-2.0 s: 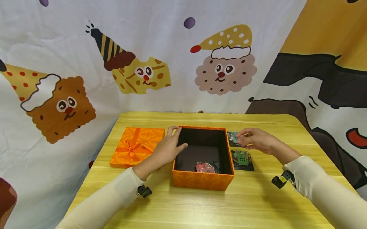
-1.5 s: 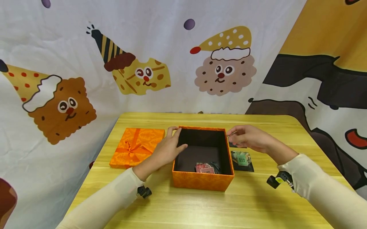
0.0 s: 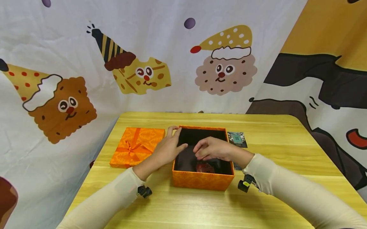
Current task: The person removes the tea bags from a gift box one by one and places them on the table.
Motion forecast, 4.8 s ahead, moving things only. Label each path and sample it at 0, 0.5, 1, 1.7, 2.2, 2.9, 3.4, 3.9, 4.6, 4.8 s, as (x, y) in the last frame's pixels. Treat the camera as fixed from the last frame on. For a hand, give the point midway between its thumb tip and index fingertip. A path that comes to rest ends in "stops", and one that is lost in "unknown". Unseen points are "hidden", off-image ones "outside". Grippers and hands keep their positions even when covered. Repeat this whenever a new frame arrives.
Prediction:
pink and black tea bag: (206, 168) (206, 168) (206, 168) (206, 168) (202, 168) (201, 166) (201, 167) (202, 161) (214, 148) (220, 145)
right hand: (196, 154) (195, 162) (193, 170) (200, 164) (205, 164) (204, 164) (203, 169) (201, 156) (212, 139) (219, 135)

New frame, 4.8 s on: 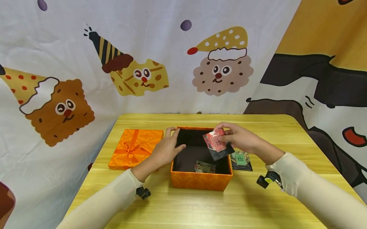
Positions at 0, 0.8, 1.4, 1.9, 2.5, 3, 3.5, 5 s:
pink and black tea bag: (218, 144) (246, 142) (248, 162) (244, 180) (244, 182) (241, 185) stops
right hand: (217, 135) (248, 134) (251, 153) (247, 171) (249, 175) (251, 171) (249, 166) (225, 142)

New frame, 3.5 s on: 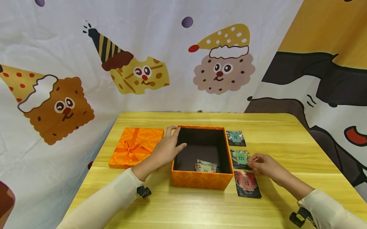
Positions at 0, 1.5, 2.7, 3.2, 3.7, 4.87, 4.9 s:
pale yellow and black tea bag: (206, 167) (206, 167) (206, 167) (206, 167) (206, 167) (199, 167) (199, 167)
right hand: (250, 165) (226, 141) (193, 147) (193, 152) (193, 158) (200, 168) (200, 169)

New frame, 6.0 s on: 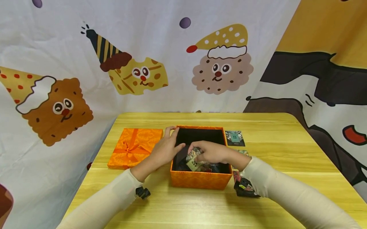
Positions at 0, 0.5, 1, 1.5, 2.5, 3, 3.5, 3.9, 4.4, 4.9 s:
pale yellow and black tea bag: (194, 162) (199, 156) (205, 146) (216, 135) (244, 126) (254, 128) (259, 133) (258, 136) stops
right hand: (192, 158) (197, 149) (205, 137) (217, 127) (245, 119) (256, 122) (263, 126) (263, 130) (264, 131) (266, 132)

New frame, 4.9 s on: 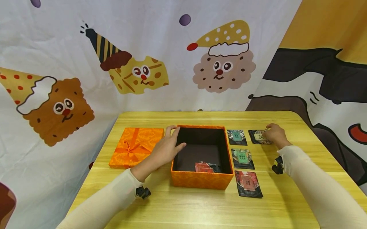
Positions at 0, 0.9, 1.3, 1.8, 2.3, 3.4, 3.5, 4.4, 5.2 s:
right hand: (269, 131) (265, 128) (261, 128) (251, 127) (237, 129) (208, 142) (203, 144) (193, 158) (197, 163)

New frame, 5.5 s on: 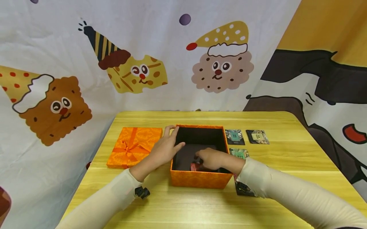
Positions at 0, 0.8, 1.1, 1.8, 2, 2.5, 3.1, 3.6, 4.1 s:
bright red and black tea bag: (197, 167) (198, 167) (196, 164) (198, 151) (203, 145) (218, 138) (246, 134) (263, 142) (267, 152)
right hand: (199, 165) (197, 169) (196, 167) (196, 146) (201, 139) (219, 129) (248, 126) (265, 135) (269, 144)

